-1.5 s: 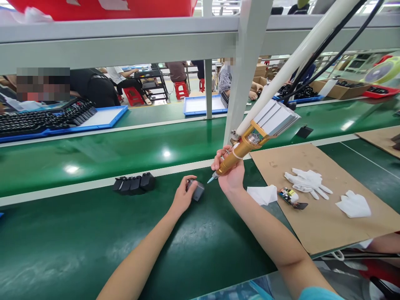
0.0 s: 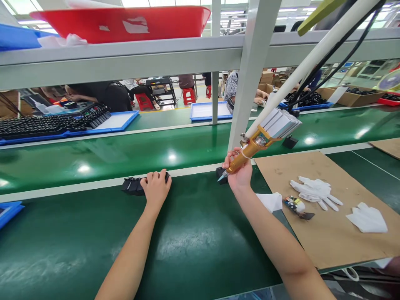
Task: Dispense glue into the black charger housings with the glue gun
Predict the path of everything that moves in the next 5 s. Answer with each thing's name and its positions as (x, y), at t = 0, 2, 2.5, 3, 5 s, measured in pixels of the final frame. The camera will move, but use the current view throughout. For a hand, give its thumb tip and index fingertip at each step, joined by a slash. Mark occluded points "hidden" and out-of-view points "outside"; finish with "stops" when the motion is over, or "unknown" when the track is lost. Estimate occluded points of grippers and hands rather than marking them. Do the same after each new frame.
gold glue gun: (249, 151) hidden hidden (234, 156) hidden
row of black charger housings: (139, 186) (139, 183) (139, 184) (136, 185) outside
left hand: (169, 176)/(165, 170) (118, 183)/(117, 179) (125, 180)/(124, 176) (125, 180)/(127, 177) unknown

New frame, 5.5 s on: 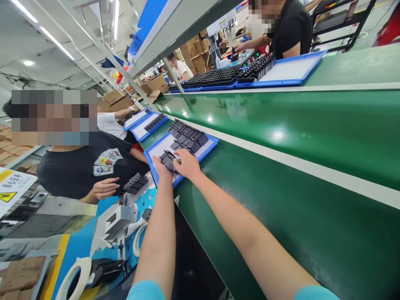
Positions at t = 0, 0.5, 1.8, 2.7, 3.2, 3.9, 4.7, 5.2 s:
blue tray of chargers: (181, 150) (179, 152) (179, 153) (178, 153) (178, 153) (180, 152) (219, 152) (219, 152)
left hand: (153, 157)/(163, 152) (163, 166)/(164, 162) (182, 167)/(182, 170) (191, 155)/(192, 156) unknown
right hand: (176, 160)/(174, 154) (198, 150)/(196, 151) (218, 228)/(213, 218) (218, 228)/(213, 218) (218, 228)/(213, 218) (218, 228)/(213, 219) (215, 226)/(213, 212) outside

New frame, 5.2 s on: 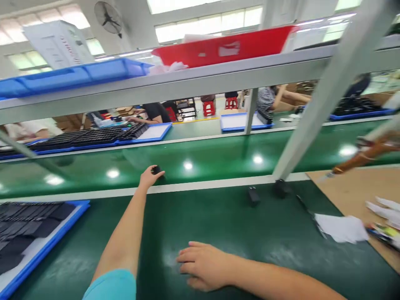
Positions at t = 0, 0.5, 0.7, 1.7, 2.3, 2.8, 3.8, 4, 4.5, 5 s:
gold glue gun: (359, 158) (359, 158) (359, 158) (359, 158) (359, 158) (359, 158) (336, 175) (323, 167) stops
black charger housing: (157, 172) (325, 253) (383, 272) (282, 227) (271, 228) (270, 223) (259, 216) (258, 215) (262, 210) (261, 210)
left hand: (163, 171)/(158, 167) (245, 219)/(235, 201) (261, 224)/(250, 203) (261, 231)/(250, 202) (268, 241)/(254, 205) (256, 218)/(247, 202) (250, 218)/(243, 204) (248, 215)/(242, 201) stops
right hand: (188, 286)/(177, 276) (329, 206)/(315, 197) (313, 209)/(299, 194) (271, 212)/(260, 197) (259, 220)/(253, 218) (396, 168)/(393, 161) (314, 180)/(301, 170) (302, 174)/(288, 170) (314, 178)/(295, 170) (319, 177)/(296, 166)

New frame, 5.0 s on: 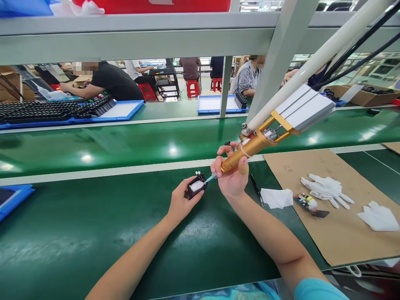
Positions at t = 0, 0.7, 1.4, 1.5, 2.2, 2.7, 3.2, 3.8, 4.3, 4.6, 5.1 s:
gold glue gun: (250, 148) (252, 154) (252, 151) (253, 146) (257, 138) (262, 139) (294, 150) (304, 133) stops
black charger housing: (196, 187) (205, 191) (202, 187) (201, 190) (206, 192) (206, 192) (202, 192) (200, 196) (204, 198) (215, 210) (221, 217)
black charger housing: (262, 144) (262, 144) (262, 144) (262, 144) (195, 149) (220, 167) (222, 171) stops
black tweezers: (257, 189) (257, 189) (257, 189) (257, 189) (257, 189) (257, 189) (257, 189) (257, 189) (255, 183) (251, 204) (251, 220)
left hand: (201, 191)/(196, 178) (208, 196)/(204, 183) (205, 193)/(201, 182) (203, 195)/(201, 184) (200, 153)/(192, 145) (220, 175)/(221, 162) (203, 200)/(202, 180) (202, 198)/(201, 185) (206, 201)/(205, 188) (217, 217)/(214, 200) (222, 225)/(222, 208)
right hand: (243, 156)/(232, 147) (240, 166)/(228, 154) (253, 152)/(230, 147) (249, 145)/(232, 145) (245, 138)/(235, 138) (250, 137)/(241, 138) (281, 153)/(273, 151) (259, 170)/(264, 172) (252, 182)/(255, 185) (246, 208)/(245, 202) (239, 224)/(238, 224)

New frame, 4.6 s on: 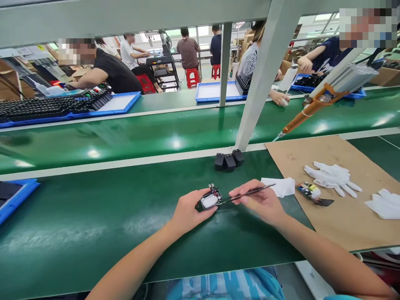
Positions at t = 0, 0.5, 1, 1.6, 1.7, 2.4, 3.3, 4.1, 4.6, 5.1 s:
black charger housing: (209, 200) (215, 208) (215, 207) (215, 206) (215, 206) (214, 207) (205, 197) hidden hidden (181, 184)
black tweezers: (247, 193) (246, 209) (246, 208) (245, 211) (245, 211) (247, 206) (247, 189) (251, 202) stops
left hand: (213, 206)/(211, 190) (218, 215)/(218, 198) (218, 214)/(219, 197) (218, 214)/(218, 197) (218, 214)/(218, 197) (218, 215)/(218, 198) (206, 194)/(213, 186) (209, 200)/(214, 192) (209, 203)/(215, 194) (179, 170)/(186, 165)
right hand: (241, 198)/(241, 191) (233, 214)/(232, 214) (233, 214)/(232, 215) (234, 218)/(230, 219) (235, 218)/(230, 219) (235, 215)/(233, 216) (241, 194)/(234, 171) (247, 176)/(243, 168) (340, 120)/(366, 104) (291, 123)/(298, 113)

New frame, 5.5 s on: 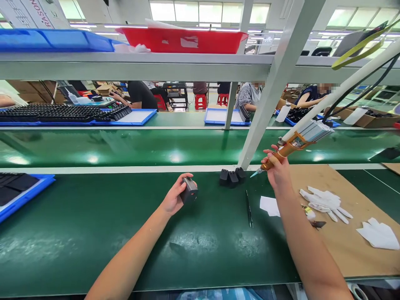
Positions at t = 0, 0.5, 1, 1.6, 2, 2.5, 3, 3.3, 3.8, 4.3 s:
gold glue gun: (285, 150) (259, 147) (263, 145) (259, 147) (260, 148) (289, 159) (306, 139) stops
black charger housing: (189, 191) (181, 182) (196, 204) (198, 205) (203, 199) (208, 203) (233, 208) (241, 212) (240, 209) (241, 205)
left hand: (186, 183)/(191, 177) (187, 183)/(186, 177) (187, 191)/(193, 185) (189, 203)/(195, 191) (204, 197)/(204, 189) (209, 216)/(214, 191) (235, 221)/(234, 194) (224, 194)/(226, 181) (231, 184)/(228, 168) (233, 184)/(231, 170)
right hand: (268, 154)/(270, 147) (246, 149)/(250, 148) (247, 149)/(250, 150) (246, 149)/(249, 149) (245, 151)/(248, 151) (265, 165)/(270, 161) (267, 201)/(273, 189) (242, 223)/(238, 213) (246, 220)/(240, 212) (243, 214)/(240, 210)

